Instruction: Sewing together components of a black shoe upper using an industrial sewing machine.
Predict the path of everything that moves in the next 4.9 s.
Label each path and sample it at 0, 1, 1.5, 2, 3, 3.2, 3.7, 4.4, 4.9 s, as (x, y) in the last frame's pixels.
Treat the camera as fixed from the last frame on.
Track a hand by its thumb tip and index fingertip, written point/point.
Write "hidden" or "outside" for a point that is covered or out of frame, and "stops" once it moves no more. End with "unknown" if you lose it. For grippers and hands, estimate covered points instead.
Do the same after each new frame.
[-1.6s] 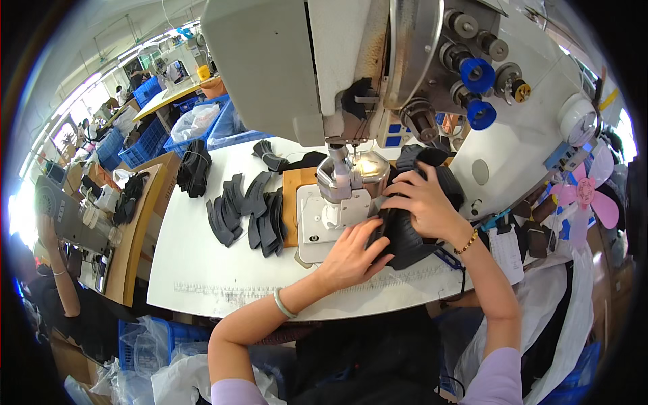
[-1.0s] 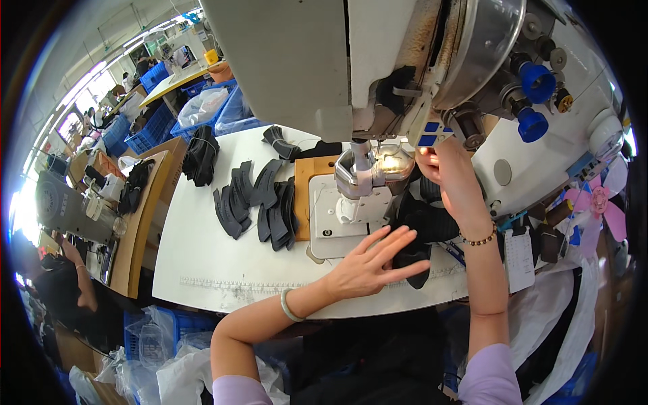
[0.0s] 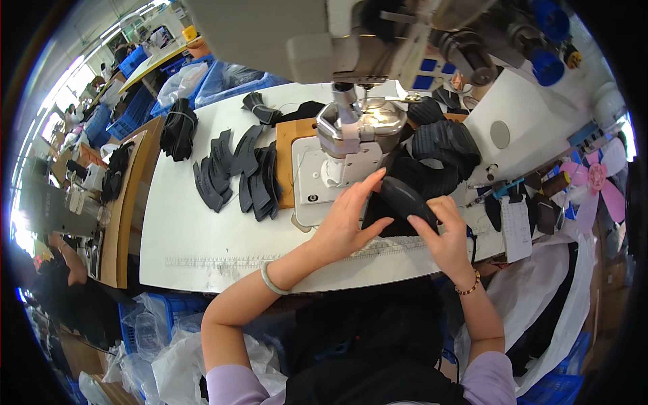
black ribbed shoe upper panel: (406, 200) (412, 196) (383, 158) (404, 161) (392, 158) (388, 160) (399, 171) stops
curved black trim strip: (245, 150) (245, 150) (245, 150) (248, 145) (332, 172) (351, 190) (380, 184) (384, 174) (382, 174)
left hand: (387, 224)/(381, 171) (393, 218)/(393, 197) (385, 182)/(387, 189) (250, 139)/(241, 150) (303, 162)/(324, 116) (315, 178)/(342, 148) (348, 172)/(367, 147) (342, 166)/(367, 132) (338, 166)/(366, 138)
right hand: (413, 219)/(422, 214) (423, 212)/(415, 171) (403, 183)/(386, 152) (401, 167)/(389, 144) (398, 166)/(383, 149) (392, 170)/(380, 153) (393, 171)/(382, 156) (394, 174)/(381, 146) (389, 177)/(387, 151)

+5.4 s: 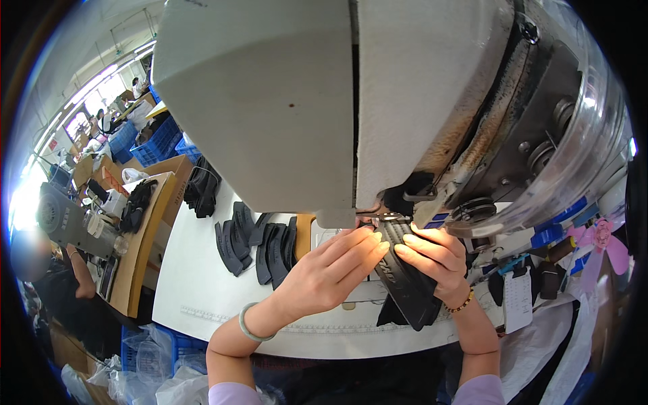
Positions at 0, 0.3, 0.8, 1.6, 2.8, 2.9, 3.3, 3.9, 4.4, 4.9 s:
black ribbed shoe upper panel: (412, 273) (414, 273) (416, 272) (416, 271) (402, 260) (404, 262) (404, 267) (402, 265) (397, 254) (398, 258)
curved black trim strip: (394, 278) (396, 277) (395, 274) (401, 275) (404, 283) (405, 285) (403, 283) (398, 275) (387, 262) (383, 264)
left hand: (358, 270)/(380, 245) (354, 263)/(382, 242) (353, 262)/(376, 236) (355, 257)/(379, 238) (362, 276)/(382, 258) (364, 277)/(382, 259) (364, 275)/(384, 258) (362, 261)/(382, 247) (358, 257)/(375, 232) (353, 264)/(375, 240)
right hand: (398, 268)/(398, 251) (405, 264)/(397, 249) (405, 265)/(395, 247) (397, 264)/(398, 249) (403, 264)/(396, 253) (405, 265)/(399, 252) (408, 273)/(399, 253) (407, 267)/(393, 248) (401, 254)/(393, 242) (396, 261)/(391, 250)

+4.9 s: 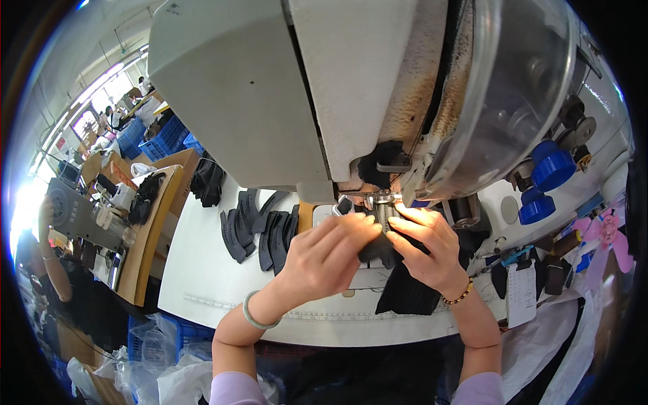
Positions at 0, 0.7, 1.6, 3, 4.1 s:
black ribbed shoe upper panel: (395, 243) (390, 230) (389, 225) (389, 218) (391, 220)
curved black trim strip: (373, 243) (386, 249) (370, 225) (379, 222) (378, 218)
left hand: (350, 248)/(370, 224) (356, 256)/(379, 236) (359, 242)/(367, 220) (361, 239)/(369, 219) (365, 244)/(372, 230)
right hand: (394, 246)/(387, 234) (404, 245)/(394, 238) (397, 240)/(389, 230) (395, 230)/(394, 223) (417, 218)/(406, 211)

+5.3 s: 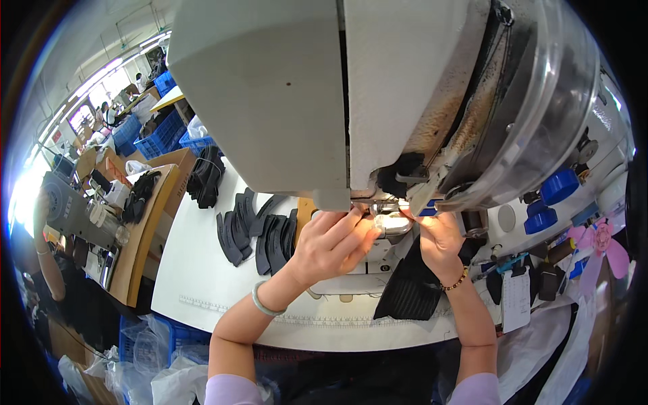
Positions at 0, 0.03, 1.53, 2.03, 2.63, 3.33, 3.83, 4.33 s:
black ribbed shoe upper panel: hidden hidden (359, 322) (335, 321) (216, 281) (182, 269) (172, 260) (195, 251)
curved black trim strip: hidden hidden (348, 286) (326, 281) (197, 248) (182, 240) (164, 236) (193, 234)
black ribbed shoe upper panel: (409, 290) (409, 290) (409, 290) (409, 290) (409, 290) (409, 290) (410, 288) (369, 324)
left hand: (373, 234)/(363, 226) (373, 234)/(363, 226) (351, 306)/(345, 268) (332, 297)/(329, 266) (220, 286)/(204, 263) (170, 256)/(176, 251) (175, 256)/(159, 247) (223, 245)/(218, 239)
right hand: (421, 217)/(410, 213) (420, 218)/(409, 214) (367, 322)/(373, 286) (348, 314)/(355, 283) (341, 330)/(336, 298) (420, 326)/(411, 298) (404, 308)/(406, 281) (377, 319)/(380, 294)

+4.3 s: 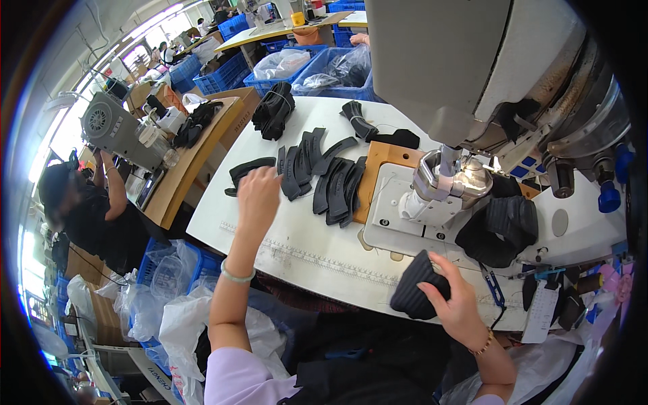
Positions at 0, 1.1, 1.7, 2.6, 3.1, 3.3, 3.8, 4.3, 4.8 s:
black ribbed shoe upper panel: (418, 287) (470, 220) (470, 220) (478, 225) stops
curved black trim strip: (331, 154) (418, 209) (445, 234) (454, 233) stops
left hand: (280, 178)/(276, 172) (404, 196)/(419, 163) (432, 219)/(448, 214) (424, 208)/(460, 198) (424, 210)/(459, 198) (423, 210)/(458, 198) (422, 210)/(459, 199) (420, 208)/(458, 196) (424, 206)/(457, 192)
right hand: (421, 286)/(432, 260) (467, 228)/(467, 208) (460, 227)/(460, 209) (457, 225)/(466, 205) (459, 224)/(466, 205) (461, 223)/(468, 204) (458, 223)/(468, 202) stops

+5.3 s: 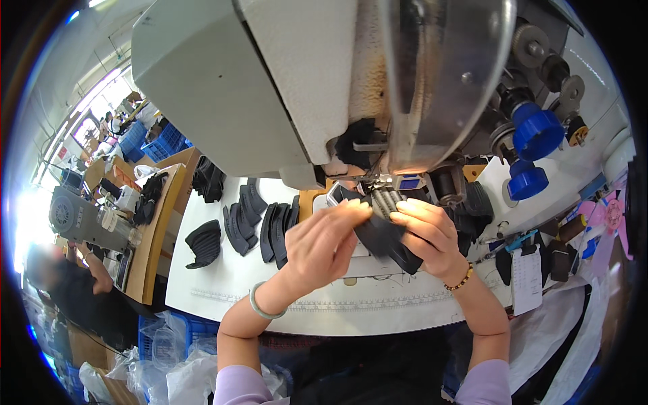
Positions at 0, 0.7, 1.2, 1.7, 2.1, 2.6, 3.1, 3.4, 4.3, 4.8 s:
black ribbed shoe upper panel: (397, 225) (399, 234) (400, 233) (396, 230) (393, 226) (390, 223) (386, 215) (386, 213) (383, 208) (382, 207)
curved black trim strip: (377, 233) (388, 252) (391, 248) (386, 242) (380, 235) (356, 213) (381, 236) (384, 241) (363, 208) (367, 207)
left hand: (352, 226)/(359, 206) (354, 249)/(373, 230) (360, 241)/(374, 227) (352, 234)/(371, 218) (348, 234)/(370, 209) (352, 228)/(356, 197) (348, 248)/(372, 222) (349, 247)/(371, 224) (360, 228)/(365, 213) (369, 230)/(374, 226)
right hand: (392, 240)/(392, 227) (398, 240)/(393, 227) (396, 244)/(395, 223) (396, 238)/(393, 221) (400, 230)/(385, 214) (394, 230)/(385, 221) (393, 230)/(387, 219) (392, 232)/(388, 224) (393, 224)/(386, 214) (392, 222)/(387, 214)

